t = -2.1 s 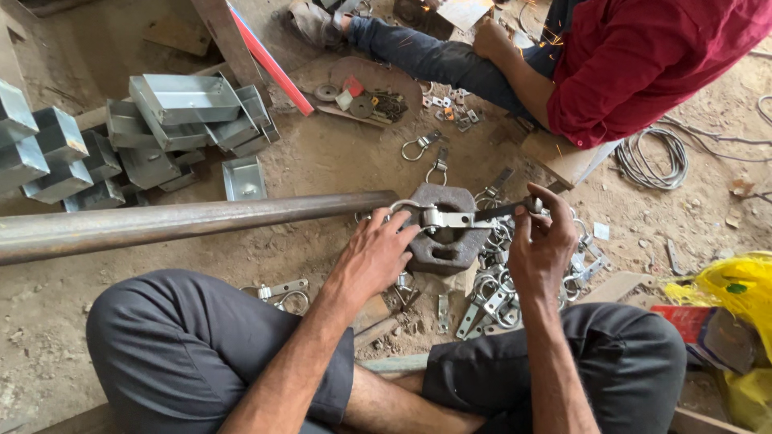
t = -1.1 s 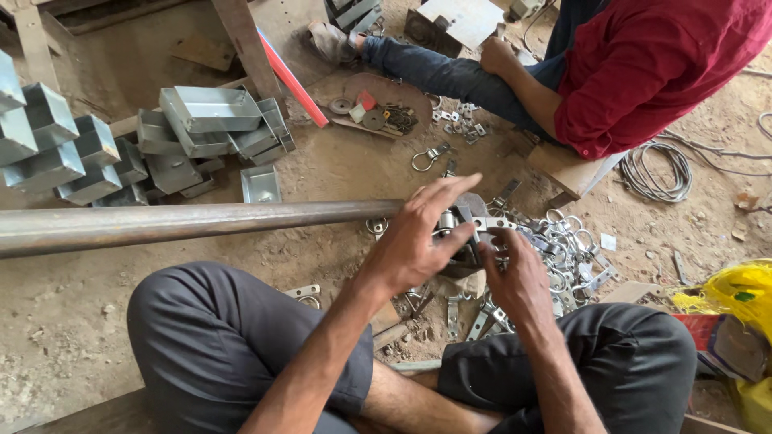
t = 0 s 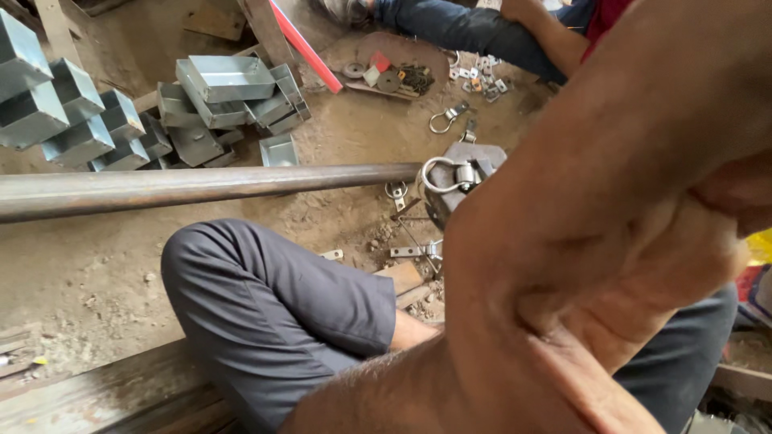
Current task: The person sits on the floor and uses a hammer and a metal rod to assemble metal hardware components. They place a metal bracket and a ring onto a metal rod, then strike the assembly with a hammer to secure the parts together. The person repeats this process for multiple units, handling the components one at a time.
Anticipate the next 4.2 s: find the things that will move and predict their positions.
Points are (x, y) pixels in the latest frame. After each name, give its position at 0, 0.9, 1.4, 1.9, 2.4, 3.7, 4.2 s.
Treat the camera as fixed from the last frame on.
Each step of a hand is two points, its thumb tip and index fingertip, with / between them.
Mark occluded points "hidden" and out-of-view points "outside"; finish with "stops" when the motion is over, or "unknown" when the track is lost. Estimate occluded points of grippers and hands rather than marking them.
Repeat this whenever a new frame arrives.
dark steel punch: hidden (487, 186) (504, 186) (499, 158) (494, 131) (501, 140) (491, 105)
metal-handled hammer: hidden hidden hidden (618, 429) (603, 426) (629, 332) (620, 334)
left hand: outside (535, 193)/(544, 137) (482, 179)/(513, 169) (495, 181)/(510, 180) (521, 135)/(507, 125) (521, 148)/(516, 138) (506, 111)/(505, 116)
right hand: (452, 246)/(450, 223) (541, 308)/(547, 281) (672, 409)/(682, 383) (585, 425)/(616, 426) (585, 430)/outside (636, 340)/(596, 330) (610, 340)/(592, 340)

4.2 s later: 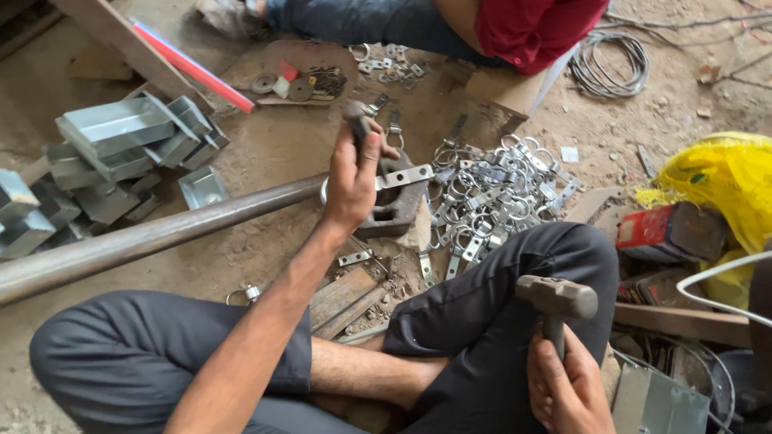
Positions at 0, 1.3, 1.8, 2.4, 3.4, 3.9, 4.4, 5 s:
dark steel punch: (361, 130) (334, 185) (334, 189) (323, 203) (319, 198) (312, 197) (280, 230) (303, 206)
metal-handled hammer: (554, 332) (437, 248) (434, 234) (419, 250) (419, 238) (410, 251) (370, 281) (388, 262)
silver bracket with ring: (386, 182) (390, 191) (388, 184) (376, 205) (373, 193) (360, 210) (313, 263) (354, 221)
hexagonal iron anvil block: (385, 195) (386, 204) (385, 202) (374, 220) (376, 207) (361, 216) (318, 260) (347, 235)
left hand: (374, 136)/(381, 138) (367, 183)/(370, 199) (365, 180)/(370, 197) (356, 201)/(341, 205) (346, 188)/(352, 198) (333, 219)/(331, 205) (294, 268)/(296, 244) (324, 220)/(324, 215)
right hand: (543, 343)/(530, 341) (424, 203)/(423, 211) (419, 198)/(414, 205) (398, 220)/(406, 230) (399, 205)/(406, 223) (385, 223)/(391, 231) (328, 273)/(368, 260) (363, 233)/(387, 243)

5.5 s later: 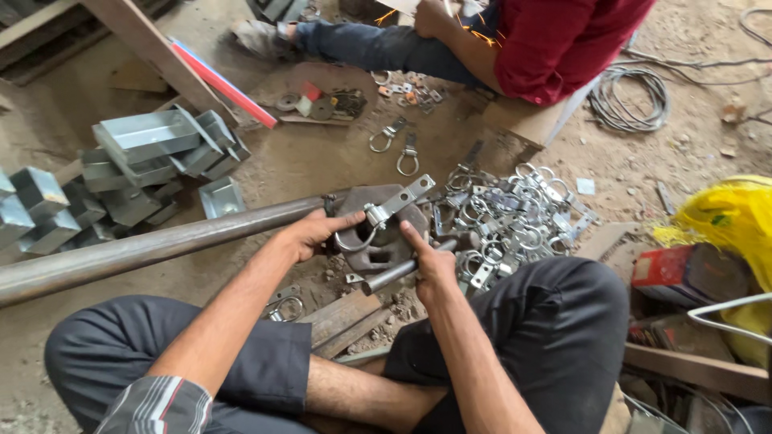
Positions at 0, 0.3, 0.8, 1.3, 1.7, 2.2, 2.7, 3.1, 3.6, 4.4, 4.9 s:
dark steel punch: (329, 207) (318, 213) (306, 168) (368, 191) (376, 192) (405, 193) (413, 198) (424, 200) (421, 202) (392, 193) (330, 205)
metal-handled hammer: (422, 259) (430, 255) (450, 244) (443, 224) (444, 226) (450, 224) (478, 240) (494, 213) (458, 209) (510, 300) (486, 295)
left hand: (359, 216)/(361, 219) (352, 233)/(341, 213) (320, 171)/(318, 181) (396, 192)/(391, 184) (403, 194)/(398, 185) (420, 204)/(417, 189) (428, 203)/(422, 187) (432, 201)/(424, 198) (425, 203)/(427, 191) (408, 193)/(415, 193) (344, 247)/(325, 222)
right hand: (409, 225)/(411, 237) (412, 225)/(434, 239) (438, 222)/(449, 226) (429, 228)/(441, 197) (428, 228)/(441, 201) (431, 227)/(441, 201) (493, 209)/(471, 226) (484, 203)/(477, 198) (456, 213)/(456, 231) (522, 278)/(497, 296) (496, 278)/(472, 299)

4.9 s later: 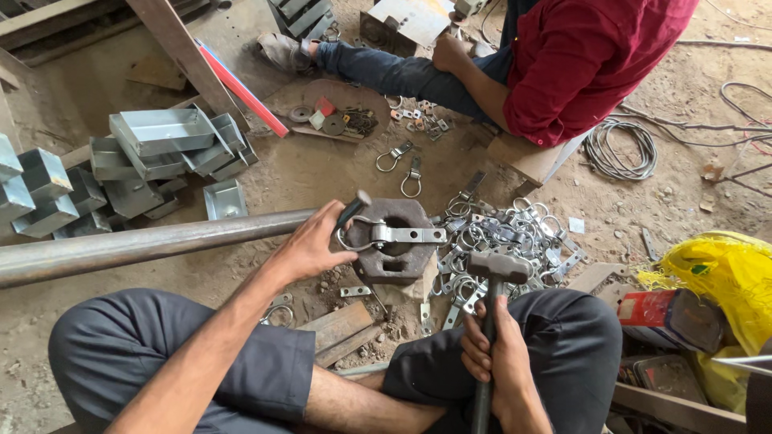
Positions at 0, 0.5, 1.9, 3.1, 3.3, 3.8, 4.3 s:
dark steel punch: (349, 212) (399, 188) (419, 192) (434, 199) (431, 202) (399, 184) (330, 215)
metal-handled hammer: (492, 313) (493, 314) (490, 313) (600, 147) (491, 221) (517, 297) (496, 300)
left hand: (357, 254)/(342, 228) (412, 199)/(415, 193) (430, 200)/(431, 191) (444, 205)/(445, 200) (446, 206)/(444, 197) (409, 190)/(417, 184) (343, 219)/(347, 222)
right hand: (503, 298)/(479, 316) (506, 299)/(482, 316) (501, 293)/(477, 310) (563, 175)/(551, 185) (485, 208)/(482, 242) (530, 273)/(507, 288) (489, 280)/(486, 297)

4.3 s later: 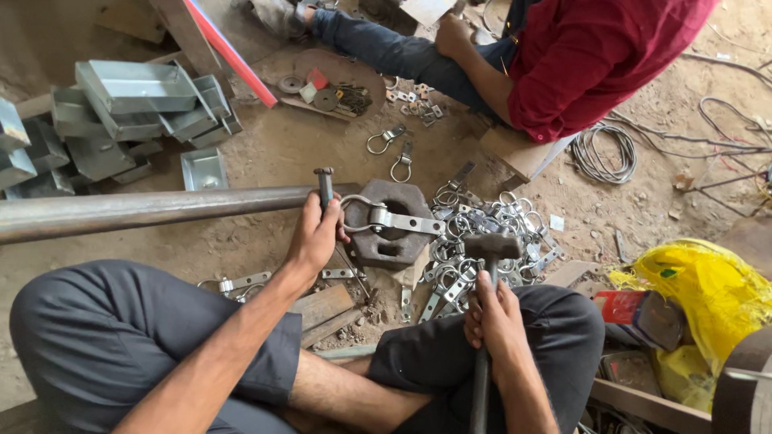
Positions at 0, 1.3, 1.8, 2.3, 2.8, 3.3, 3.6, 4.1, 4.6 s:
dark steel punch: (326, 194) (331, 209) (322, 227) (359, 261) (311, 245) (304, 225) (317, 185) (350, 171) (355, 175)
metal-handled hammer: (489, 295) (494, 286) (497, 288) (476, 279) (447, 254) (482, 233) (480, 206) (439, 205) (440, 206)
silver bracket with ring: (388, 218) (392, 215) (392, 213) (399, 210) (393, 210) (413, 212) (413, 209) (402, 208) (401, 207)
left hand: (339, 200)/(343, 203) (351, 230)/(336, 221) (361, 238)/(341, 236) (389, 253)/(392, 262) (332, 239)/(332, 249) (314, 221)/(324, 234) (334, 184)/(339, 179) (361, 172)/(362, 169) (366, 175)/(366, 171)
right hand: (483, 275)/(479, 292) (490, 267)/(485, 282) (494, 267)/(488, 283) (447, 266)/(461, 283) (407, 240)/(444, 246) (454, 237)/(476, 228) (452, 207)/(473, 197) (407, 215)/(432, 209) (407, 214)/(431, 210)

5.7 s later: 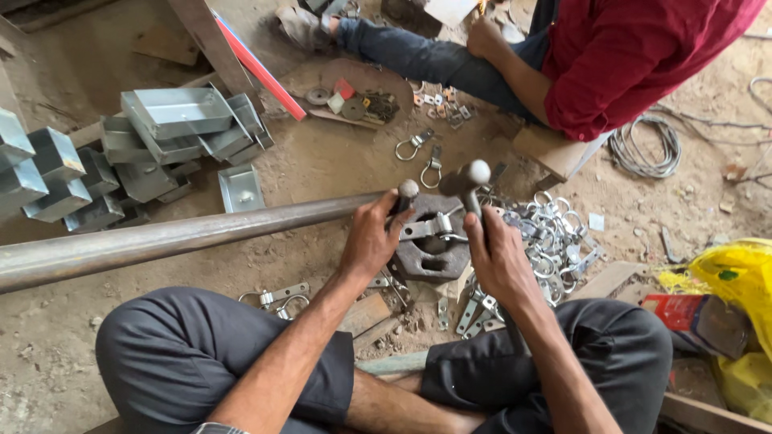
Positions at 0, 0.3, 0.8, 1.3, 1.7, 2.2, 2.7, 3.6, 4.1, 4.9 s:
dark steel punch: (402, 203) (402, 205) (390, 197) (386, 200) (391, 199) (399, 207) stops
metal-handled hammer: (479, 227) (519, 197) (498, 243) (477, 254) (475, 255) (527, 204) (508, 246) (501, 272) (539, 208) (557, 199)
left hand: (412, 209)/(407, 201) (412, 209)/(409, 204) (402, 202)/(400, 199) (398, 203)/(392, 194) (402, 207)/(396, 197) (408, 212)/(406, 205) stops
right hand: (469, 218)/(472, 234) (505, 209)/(498, 210) (489, 239)/(486, 259) (461, 247)/(467, 263) (461, 247)/(464, 260) (524, 228)/(508, 238) (506, 239)/(499, 266) (502, 256)/(492, 281) (543, 227)/(526, 243) (552, 221)/(529, 239)

